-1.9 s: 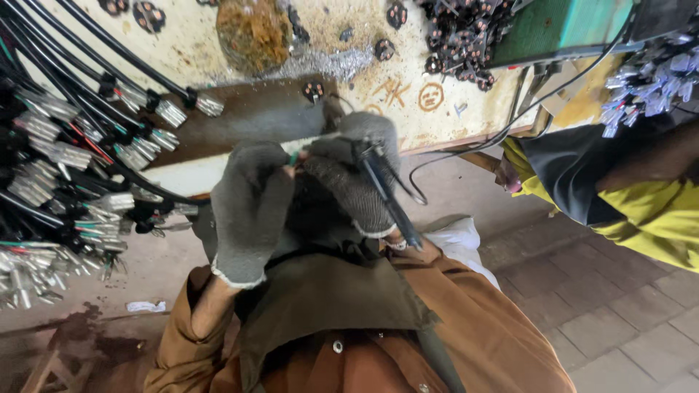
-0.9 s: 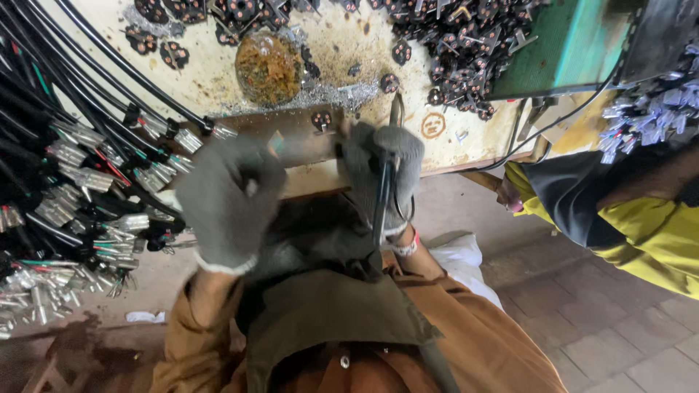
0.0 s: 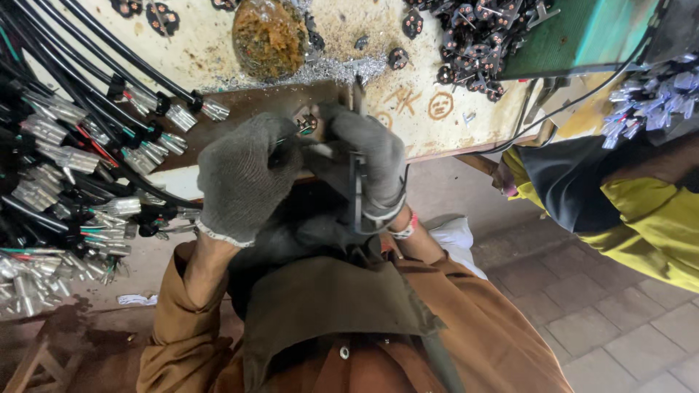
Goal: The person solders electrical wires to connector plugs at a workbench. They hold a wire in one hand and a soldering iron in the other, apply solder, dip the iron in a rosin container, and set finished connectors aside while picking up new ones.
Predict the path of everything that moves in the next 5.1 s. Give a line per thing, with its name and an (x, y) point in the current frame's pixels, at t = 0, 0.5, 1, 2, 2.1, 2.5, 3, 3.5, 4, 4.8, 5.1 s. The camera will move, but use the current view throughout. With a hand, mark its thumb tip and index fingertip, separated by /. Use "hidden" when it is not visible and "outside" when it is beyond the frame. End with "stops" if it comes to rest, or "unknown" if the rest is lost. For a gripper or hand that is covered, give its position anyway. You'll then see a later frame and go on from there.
blue-handled soldering iron: (357, 164) (366, 184) (359, 189) (364, 182) (362, 181) (357, 186) (422, 211) (422, 195) (362, 157) (353, 182) (371, 173)
black cable with red and green wires: (297, 133) (301, 131) hidden hidden hidden hidden (284, 139) (298, 143) (296, 144) (293, 145) (298, 139)
round black connector plug: (307, 123) (307, 125) (303, 124) (303, 124) (302, 125) (303, 127) (289, 136) (305, 137) (305, 137) (295, 137) (302, 126)
left hand: (292, 147)/(286, 139) (298, 139)/(291, 138) (307, 140)/(297, 138) (311, 137)/(293, 138) (307, 136)/(292, 137) (306, 148)/(291, 137) (289, 149)/(281, 148) (300, 151)/(291, 153) (309, 152)/(303, 138) (292, 154)/(279, 151) (293, 170)/(299, 153)
right hand: (322, 149)/(339, 136) (344, 170)/(349, 160) (332, 179)/(337, 164) (333, 172)/(344, 156) (334, 172)/(343, 155) (337, 181)/(342, 165) (385, 178)/(383, 169) (376, 172)/(379, 172) (334, 145)/(344, 131) (309, 171)/(326, 153) (312, 164)/(318, 153)

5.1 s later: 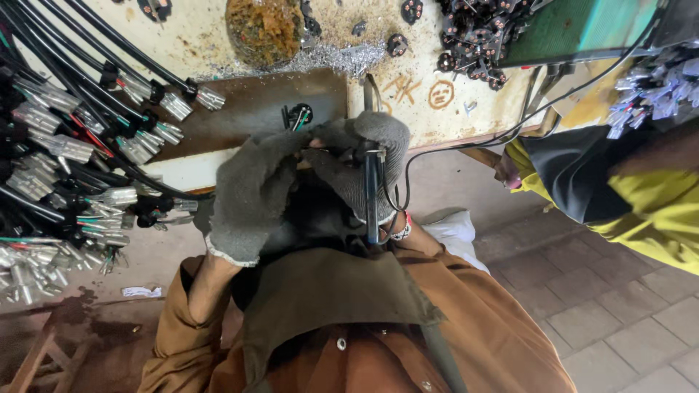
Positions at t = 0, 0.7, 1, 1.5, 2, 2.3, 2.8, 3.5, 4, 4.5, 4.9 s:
blue-handled soldering iron: (371, 164) (368, 158) (373, 153) (374, 152) (374, 182) (380, 155) (368, 155) (379, 152) (397, 145) (351, 161) (353, 170)
black cable with red and green wires: (296, 129) (299, 130) (305, 132) (294, 129) (306, 153) (306, 144) (295, 132) (314, 135) (310, 136) (305, 138) (302, 126)
round black connector plug: (300, 115) (299, 125) (304, 123) (295, 119) (304, 130) (299, 123) (292, 118) (309, 123) stops
left hand: (291, 159)/(297, 142) (296, 151)/(296, 143) (303, 150)/(304, 141) (293, 151)/(294, 135) (307, 168)/(310, 155) (304, 156)/(297, 145) (295, 163)/(299, 145) (308, 145)/(304, 139) (226, 60)/(227, 67) (298, 154)/(298, 138) (299, 139)/(293, 127)
right hand: (311, 155)/(317, 143) (312, 142)/(327, 125) (317, 148)/(330, 136) (320, 162)/(327, 130) (318, 169)/(323, 152) (322, 155)/(321, 143) (315, 157)/(324, 144) (327, 144)/(331, 129) (351, 110)/(358, 107) (313, 148)/(330, 121) (316, 141)/(335, 123)

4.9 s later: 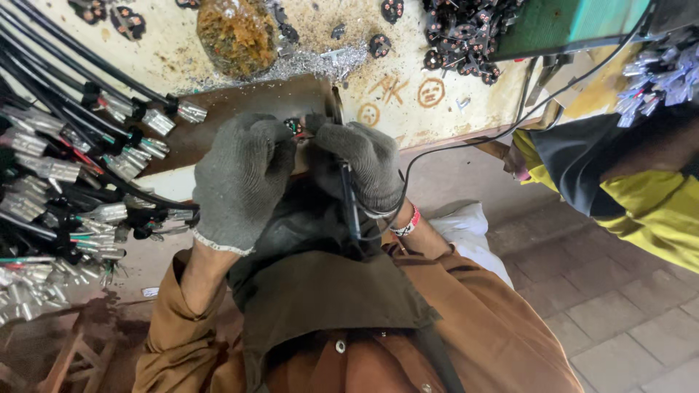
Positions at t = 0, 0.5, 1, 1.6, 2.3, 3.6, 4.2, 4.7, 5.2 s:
blue-handled soldering iron: (345, 172) (336, 170) (340, 159) (342, 156) (346, 195) (349, 188) (364, 152) (420, 151) (379, 141)
round black connector plug: (293, 127) (291, 130) (291, 128) (292, 125) (292, 129) (294, 128) (293, 130) (297, 130) (256, 126)
left hand: (288, 144)/(280, 133) (280, 147)/(277, 133) (276, 144)/(276, 129) (287, 140)/(282, 131) (287, 138)/(284, 133) (289, 144)/(287, 136) (287, 139)/(283, 137) (294, 136)/(289, 132) (251, 137)/(246, 147)
right hand: (307, 144)/(322, 127) (298, 164)/(318, 131) (294, 149)/(314, 117) (297, 150)/(319, 117) (318, 194)/(323, 171) (320, 181)/(323, 164) (330, 158)/(341, 139) (369, 98)/(387, 80) (327, 122)/(346, 102)

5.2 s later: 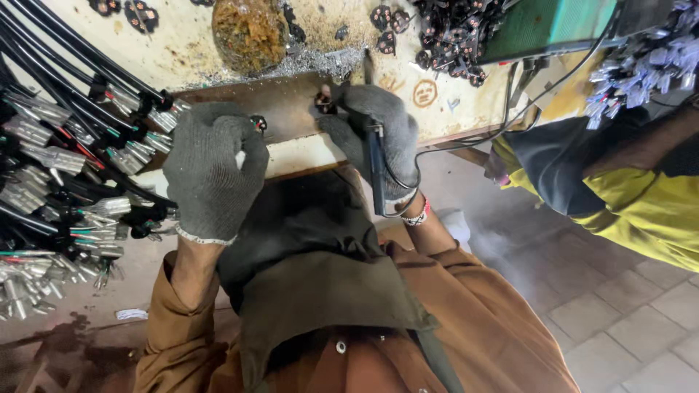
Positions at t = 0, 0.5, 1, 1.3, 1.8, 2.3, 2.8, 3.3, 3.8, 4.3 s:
blue-handled soldering iron: (375, 140) (321, 206) (401, 114) (332, 141) (394, 175) (384, 159) (350, 160) (361, 157) (388, 135) (390, 150)
black cable with red and green wires: hidden hidden hidden hidden (259, 132) (261, 142) (264, 151) (266, 160) hidden hidden
round black connector plug: (258, 123) (254, 117) (257, 123) (258, 124) (262, 126) (298, 136) (297, 136) (295, 136) hidden hidden
round black connector plug: (386, 43) (386, 43) (326, 88) (296, 112) (297, 87) stops
left hand: (252, 135)/(248, 144) (241, 136)/(231, 126) (254, 130)/(250, 134) (254, 136)/(251, 140) (255, 135)/(254, 142) (295, 151)/(289, 143) (297, 146)/(289, 134) (262, 176)/(245, 157) (243, 127)/(237, 110) (68, 127)/(74, 115)
right hand: (324, 122)/(344, 103) (301, 190)/(293, 178) (362, 70)/(388, 55) (310, 139)/(306, 117) (329, 157)/(336, 140) (356, 136)/(353, 146) (314, 140)/(317, 103) (328, 125)/(342, 116) (356, 111)/(381, 97) (346, 131)/(356, 117)

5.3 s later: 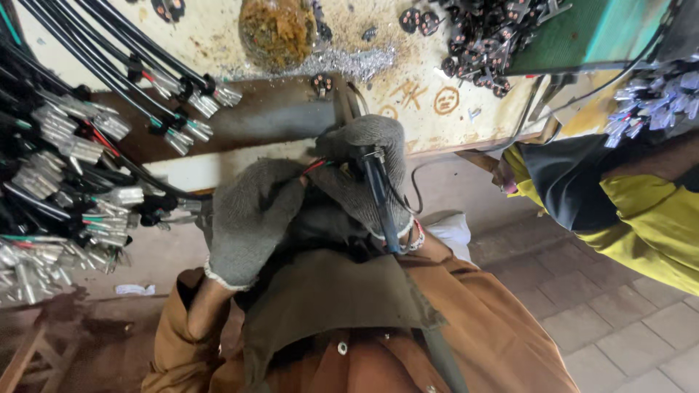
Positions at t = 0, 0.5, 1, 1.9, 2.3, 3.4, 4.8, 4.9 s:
blue-handled soldering iron: (371, 172) (380, 180) (376, 191) (382, 171) (391, 163) (375, 150) (365, 180) (368, 182)
round black connector plug: (321, 84) (321, 84) (321, 84) (321, 84) (321, 84) (323, 108) (310, 117) (310, 117)
black cable with red and green wires: (310, 169) (305, 182) (283, 167) (313, 174) (320, 175) (282, 129) (212, 207) (211, 208)
left hand: (297, 185)/(292, 174) (298, 186)/(288, 175) (288, 180)/(280, 174) (306, 186)/(304, 175) (313, 179)/(311, 177) (279, 113)/(270, 106) (310, 137)/(299, 135) (311, 137)/(300, 136)
right hand: (321, 175)/(328, 154) (316, 180)/(319, 164) (313, 178)/(314, 165) (321, 177)/(328, 159) (330, 172)/(345, 154) (330, 122)/(346, 95) (335, 177)/(343, 155) (336, 171)/(347, 153)

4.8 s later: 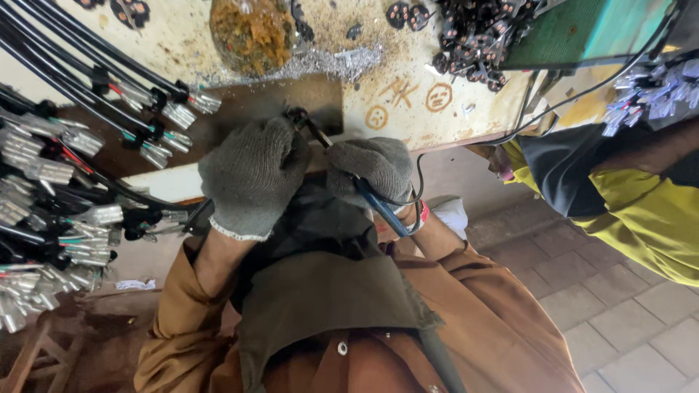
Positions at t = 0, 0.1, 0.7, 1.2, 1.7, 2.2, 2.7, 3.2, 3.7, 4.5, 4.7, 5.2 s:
blue-handled soldering iron: (356, 180) (359, 182) (366, 178) (363, 175) (364, 180) (447, 183) (384, 160) (353, 137) (353, 190) (370, 168) (366, 161) (379, 154)
black cable with red and green wires: (198, 215) (197, 216) (196, 217) (199, 215) (196, 217) hidden hidden hidden (280, 146) (295, 142) (291, 140) (309, 139)
left hand: (297, 137)/(286, 136) (299, 136)/(287, 137) (297, 140)/(287, 138) (298, 136)/(285, 133) (298, 147)/(286, 137) (287, 140)/(279, 145) (294, 148)/(281, 150) (302, 141)/(282, 135) (293, 124)/(284, 132) (290, 153)/(286, 143) (286, 159)/(285, 146) (297, 149)/(295, 144)
right hand: (326, 177)/(332, 156) (326, 172)/(336, 154) (334, 165)/(337, 149) (333, 157)/(337, 145) (334, 171)/(335, 156) (421, 145)/(407, 139) (353, 131)/(356, 121) (312, 124)/(334, 108) (314, 173)/(326, 156) (320, 150)/(322, 142) (313, 158)/(323, 140) (317, 134)/(333, 135)

